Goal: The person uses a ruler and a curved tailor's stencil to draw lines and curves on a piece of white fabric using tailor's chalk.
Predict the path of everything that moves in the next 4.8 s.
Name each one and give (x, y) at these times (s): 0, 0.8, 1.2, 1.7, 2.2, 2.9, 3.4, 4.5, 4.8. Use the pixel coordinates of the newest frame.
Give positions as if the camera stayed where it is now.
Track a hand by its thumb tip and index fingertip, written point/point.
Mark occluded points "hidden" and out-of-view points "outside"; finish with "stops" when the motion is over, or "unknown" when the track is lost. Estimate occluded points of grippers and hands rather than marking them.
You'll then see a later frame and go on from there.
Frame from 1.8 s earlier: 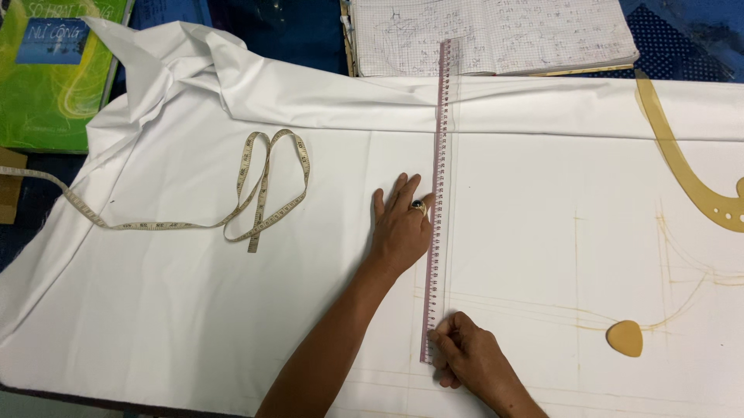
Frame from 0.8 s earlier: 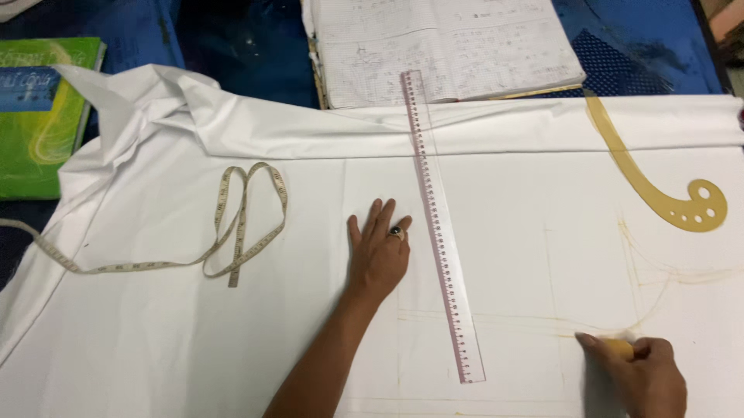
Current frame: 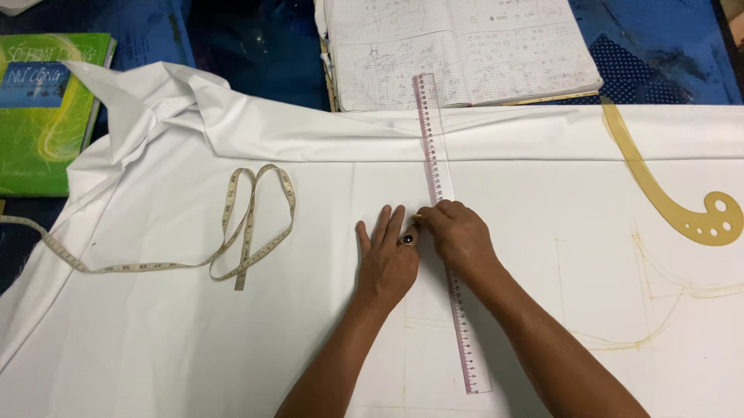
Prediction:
clear straight ruler with pink scale: (450, 232) (466, 229) (467, 209) (449, 249) (455, 246) (456, 246) (450, 245) stops
yellow tailor's chalk: (417, 217) outside (651, 340) (554, 286) (554, 285) (554, 284) (554, 286) (457, 226) (587, 249)
left hand: (411, 245)/(415, 226) (493, 202)/(478, 200) (421, 183)/(401, 190) (423, 265)/(410, 257) (444, 268)/(426, 246) (446, 268)/(426, 245) (453, 267)/(426, 245) (471, 282)/(447, 254) (468, 279)/(448, 244)
right hand: (428, 219)/(423, 218) outside (641, 339)/(644, 333) (548, 289)/(540, 272) (549, 288)/(554, 262) (552, 290)/(555, 264) (553, 289)/(553, 265) (461, 230)/(452, 226) (599, 254)/(579, 244)

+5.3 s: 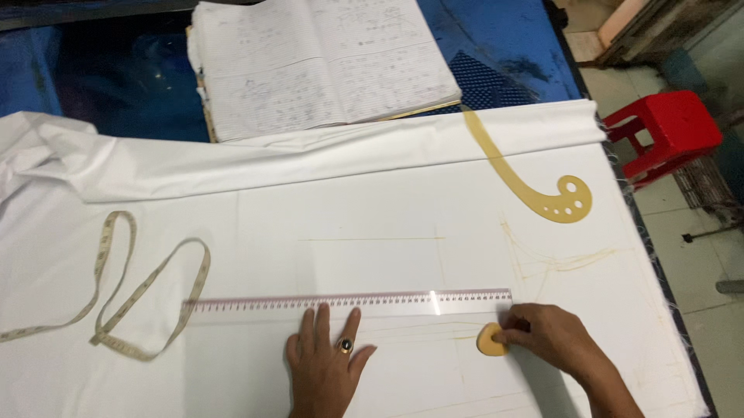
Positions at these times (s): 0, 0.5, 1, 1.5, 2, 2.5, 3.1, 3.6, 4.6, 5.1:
clear straight ruler with pink scale: (349, 308) (389, 331) stops
yellow curved tailor's stencil: (515, 186) (525, 187) (530, 164) (509, 204) (484, 213) (485, 223) stops
left hand: (372, 344)/(355, 311) (368, 355)/(360, 340) (404, 311)/(400, 300) (427, 219)/(419, 215) (407, 211)/(397, 193) (439, 266)/(430, 232) (440, 267)/(431, 234) (441, 267)/(429, 233) (440, 264)/(422, 228) (439, 263)/(422, 228)
right hand: (502, 331)/(508, 335) (527, 207)/(539, 186) (521, 195)/(529, 190) (500, 201)/(489, 190) (485, 236)/(486, 212) (449, 252)/(463, 226) (452, 256)/(466, 230) stops

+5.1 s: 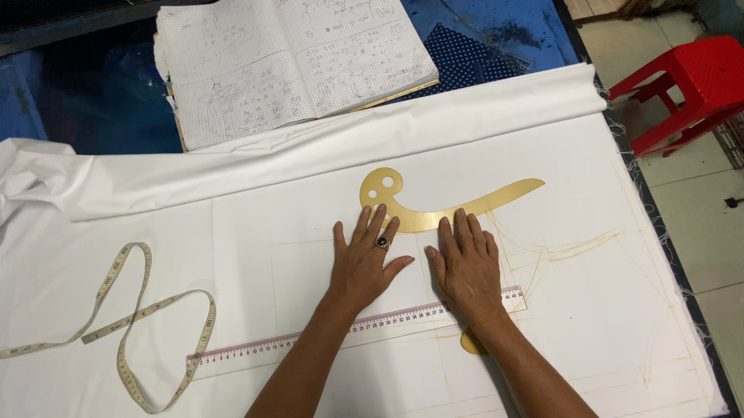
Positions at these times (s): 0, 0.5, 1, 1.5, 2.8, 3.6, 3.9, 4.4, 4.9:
yellow tailor's chalk: (472, 341) (472, 341) (472, 341) (472, 341) (422, 230) (476, 214) (577, 215) (419, 397) outside
yellow curved tailor's stencil: (453, 215) (452, 215) (453, 215) (452, 215) (456, 217) (455, 218) (454, 215) (396, 192) (396, 192)
left hand: (412, 258)/(396, 221) (407, 230)/(398, 220) (408, 223)/(406, 224) (425, 221)/(418, 225) (417, 229)/(422, 222) (412, 226)/(425, 227) (414, 217)/(421, 225) (335, 292)/(332, 269) (278, 361)/(268, 338)
right hand: (429, 248)/(442, 221) (430, 247)/(441, 221) (430, 248)/(441, 221) (428, 247)/(440, 220) (439, 238)/(434, 231) (499, 215)/(490, 212) (576, 228)/(572, 221) (430, 396)/(422, 386) outside

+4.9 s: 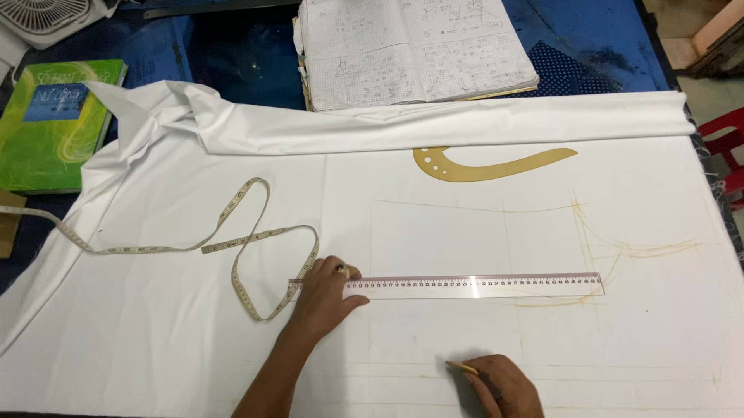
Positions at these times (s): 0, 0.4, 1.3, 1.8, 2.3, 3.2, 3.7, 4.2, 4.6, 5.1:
clear straight ruler with pink scale: (448, 287) (426, 283) (524, 307) (411, 273) (293, 238) (251, 190) stops
yellow tailor's chalk: (463, 368) (491, 361) outside (473, 398) (312, 364) (398, 278) (384, 276) (395, 206) (400, 192) (395, 204)
beige measuring tape: (236, 242) (236, 242) (236, 242) (223, 211) (140, 196) stops
left hand: (365, 299)/(357, 279) (348, 279)/(347, 274) (419, 316)/(418, 272) (304, 249)/(298, 213) (246, 214)/(266, 207) (309, 189)/(288, 183) stops
right hand: (468, 375)/(461, 365) (499, 372)/(492, 358) outside unknown

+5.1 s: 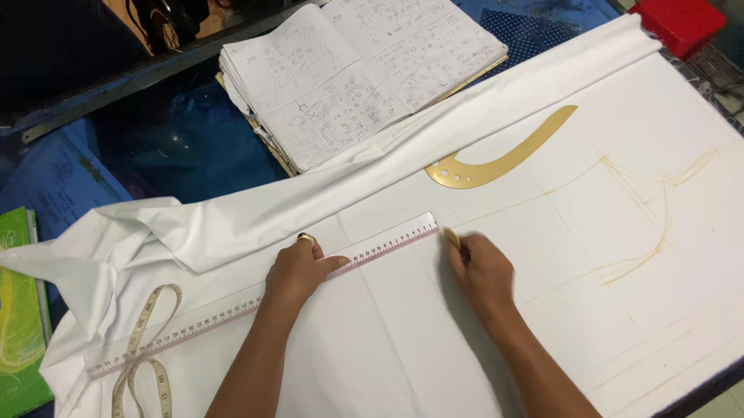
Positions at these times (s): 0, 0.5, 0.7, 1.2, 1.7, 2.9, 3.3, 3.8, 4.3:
clear straight ruler with pink scale: (267, 290) (242, 280) stops
yellow tailor's chalk: (451, 238) (515, 350) (576, 348) (660, 398) outside outside (427, 347) (404, 370) (405, 369)
yellow curved tailor's stencil: (510, 159) (510, 159) (507, 157) (507, 244) (437, 337) (422, 319) (416, 324) stops
left hand: (343, 258)/(320, 262) (369, 204)/(367, 201) (467, 186)/(480, 171) (449, 233)/(466, 234) (404, 299)/(423, 298) (435, 294)/(440, 266) stops
right hand: (452, 246)/(459, 250) (519, 354)/(515, 356) (579, 354)/(576, 355) (648, 399)/(642, 390) outside (386, 413)/outside (429, 349)/(429, 355) (405, 370)/(405, 377) (407, 369)/(408, 361)

